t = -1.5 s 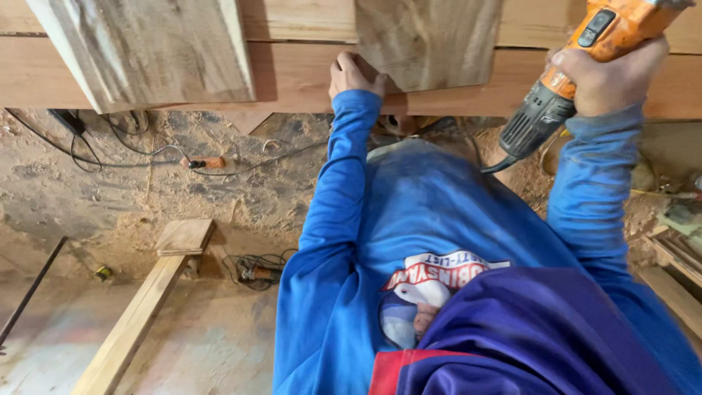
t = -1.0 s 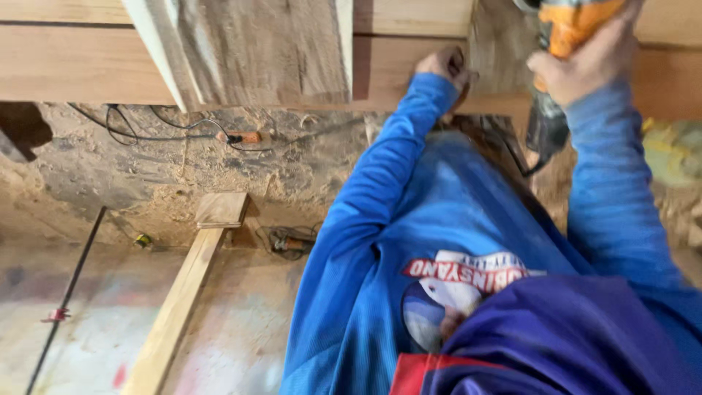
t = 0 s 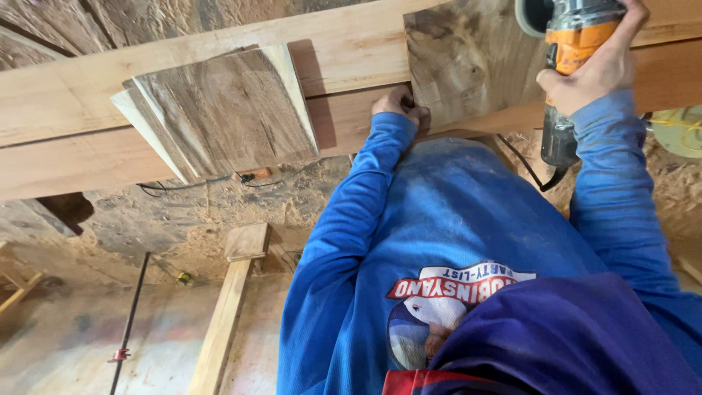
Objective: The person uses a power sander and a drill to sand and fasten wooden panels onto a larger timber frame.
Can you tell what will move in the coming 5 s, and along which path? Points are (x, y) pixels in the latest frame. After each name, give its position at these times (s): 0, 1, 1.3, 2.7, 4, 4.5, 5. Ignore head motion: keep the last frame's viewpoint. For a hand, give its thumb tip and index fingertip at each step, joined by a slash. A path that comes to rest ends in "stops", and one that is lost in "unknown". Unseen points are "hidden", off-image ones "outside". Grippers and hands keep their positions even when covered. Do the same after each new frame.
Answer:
orange and black angle grinder: (573, 60) (467, 64) (468, 70) (539, 67) (586, 86) (506, 96) (598, 74)
grey-brown wooden panel: (480, 60) (492, 60) (496, 56) (468, 61) (481, 70) (458, 77) (467, 70)
left hand: (422, 110)/(410, 105) (430, 114)/(418, 103) (431, 115)/(419, 107) (425, 116)/(412, 112) (434, 126)/(419, 124) (422, 127)/(413, 127) (416, 127)/(407, 126)
right hand: (551, 71)/(622, 9) (458, 79)/(506, 15) (455, 87)/(502, 20) (524, 82)/(586, 33) (562, 90)/(629, 61) (495, 111)/(546, 50) (577, 76)/(605, 61)

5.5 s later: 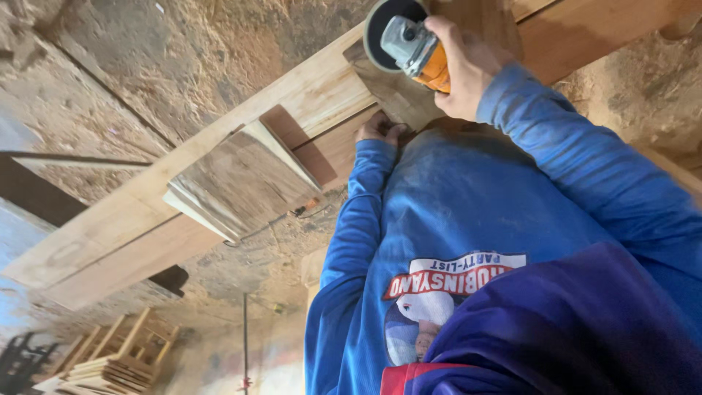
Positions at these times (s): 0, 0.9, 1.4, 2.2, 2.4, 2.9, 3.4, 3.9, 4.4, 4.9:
orange and black angle grinder: (435, 72) (431, 86) (495, 68) (435, 82) (449, 79) (535, 41) (477, 59) (529, 43) (512, 72) (477, 97)
grey-brown wooden panel: (422, 60) (447, 53) (440, 45) (448, 51) (438, 51) (438, 52) (432, 54) (433, 57) (420, 62) (418, 64)
right hand: (442, 93)/(439, 19) (426, 95)/(435, 38) (477, 86)/(509, 14) (429, 94)/(448, 34) (442, 93)/(463, 28) (508, 53)/(550, 10) (466, 77)/(497, 15) (510, 57)/(543, 23) (493, 86)/(531, 24) (472, 114)/(499, 52)

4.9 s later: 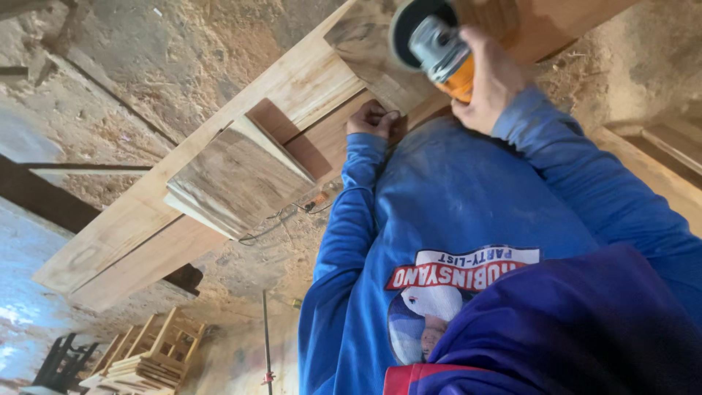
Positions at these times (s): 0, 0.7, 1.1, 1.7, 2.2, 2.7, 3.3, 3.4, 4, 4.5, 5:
orange and black angle grinder: (458, 79) (512, 26) (472, 64) (585, 47) (590, 51) (464, 60) (501, 42) (562, 17) (502, 33) (431, 46) (468, 48)
grey-brown wooden panel: (404, 49) (410, 47) (402, 50) (434, 34) (423, 49) (437, 56) (467, 64) (459, 53) (435, 48) (422, 48) (421, 44)
left hand: (395, 114)/(388, 113) (394, 113)/(385, 112) (391, 115)/(382, 114) (398, 101)/(383, 99) (377, 65)/(342, 43) (411, 114)/(396, 111) (419, 111)/(405, 88) (419, 111)/(403, 83) (409, 103)/(393, 98) (416, 97)/(390, 95) (413, 98)/(394, 97)
right hand: (456, 97)/(475, 28) (494, 38)/outside (463, 79)/(486, 9) (559, 71)/(631, 16) (578, 79)/(674, 22) (453, 79)/(484, 6) (498, 67)/outside (551, 43)/outside (489, 47)/outside (429, 66)/(441, 12) (458, 69)/outside

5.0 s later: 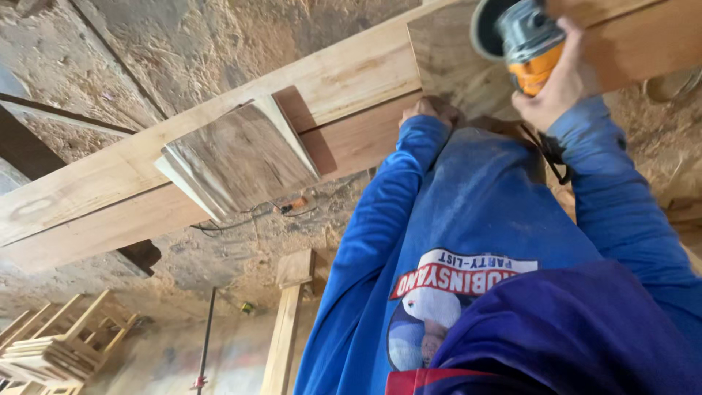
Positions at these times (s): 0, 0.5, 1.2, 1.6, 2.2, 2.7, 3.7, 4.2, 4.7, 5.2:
orange and black angle grinder: (535, 71) (492, 69) (480, 62) (516, 67) (504, 63) (523, 53) (572, 77) (541, 112) (525, 113) (511, 138)
grey-brown wooden panel: (472, 64) (455, 59) (437, 60) (440, 65) (433, 52) (440, 52) (451, 53) (463, 67) (458, 70) (452, 73)
left hand: (451, 113)/(430, 108) (448, 109)/(422, 104) (441, 114)/(417, 107) (432, 113)/(415, 108) (432, 99)/(418, 101) (432, 103)/(419, 105) (432, 101)/(418, 101) (428, 4)/outside unknown
right hand: (516, 90)/(563, 21) (488, 87)/(534, 22) (480, 80)/(525, 14) (502, 80)/(528, 59) (491, 77)/(528, 36) (503, 69)/(536, 38) (549, 94)/(595, 66) (522, 126)/(580, 73) (506, 131)/(552, 79) (499, 151)/(541, 100)

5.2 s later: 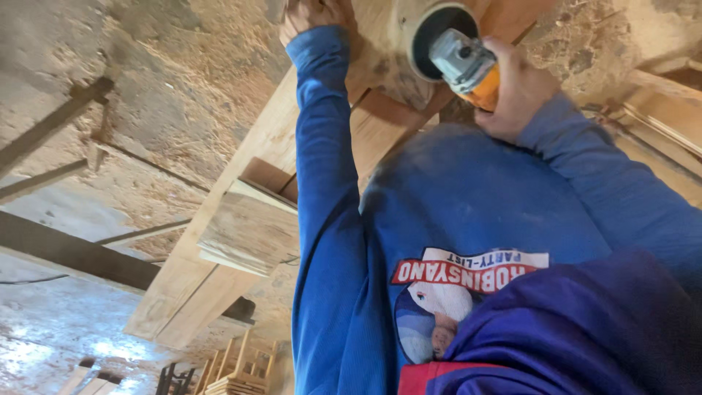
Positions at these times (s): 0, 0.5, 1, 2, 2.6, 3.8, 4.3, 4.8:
orange and black angle grinder: (483, 86) (534, 48) (502, 93) (508, 59) (489, 80) (535, 46) (488, 54) (562, 20)
grey-brown wooden panel: (404, 42) (405, 38) (402, 34) (396, 43) (391, 27) (402, 33) (406, 39) (410, 46)
left hand: outside/(317, 3) outside outside outside outside outside unknown
right hand: (479, 104)/(493, 33) (513, 64)/(559, 7) (498, 119)/(516, 47) (502, 79)/(529, 23) (492, 99)/(511, 25) (522, 57)/(551, 17) (490, 75)/(508, 16) (536, 28)/(543, 19)

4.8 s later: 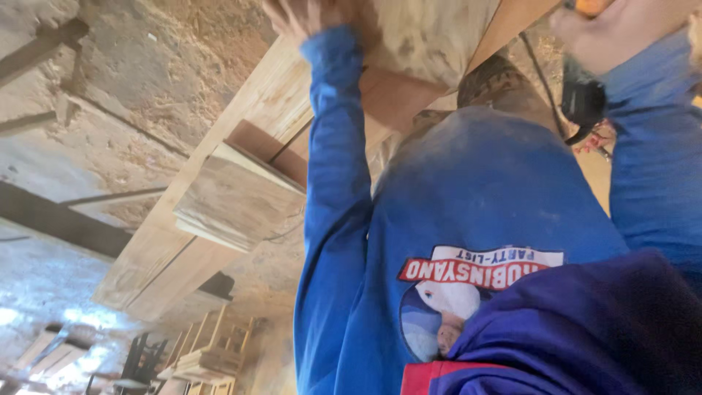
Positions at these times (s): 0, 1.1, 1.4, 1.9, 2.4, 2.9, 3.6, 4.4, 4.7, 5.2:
orange and black angle grinder: (590, 16) (578, 36) (576, 32) (410, 49) outside (400, 49) outside outside (696, 5) outside
grey-brown wooden panel: (422, 27) (411, 34) (436, 27) (443, 37) (431, 25) (434, 20) (432, 6) outside (423, 28) (398, 1)
left hand: outside (465, 82)/(464, 32) (445, 85)/(445, 50) (404, 81)/(377, 78) (408, 80)/(392, 89) (403, 83)/(388, 92) (403, 82)/(387, 88) (396, 42)/outside (382, 50)/(344, 23) (380, 55)/(364, 55)
right hand: (561, 22)/(569, 14) (563, 47)/(601, 3) (556, 48)/(598, 1) (416, 68)/(426, 13) (483, 20)/outside (409, 66)/(416, 0) outside (638, 15)/outside (669, 5)/outside outside

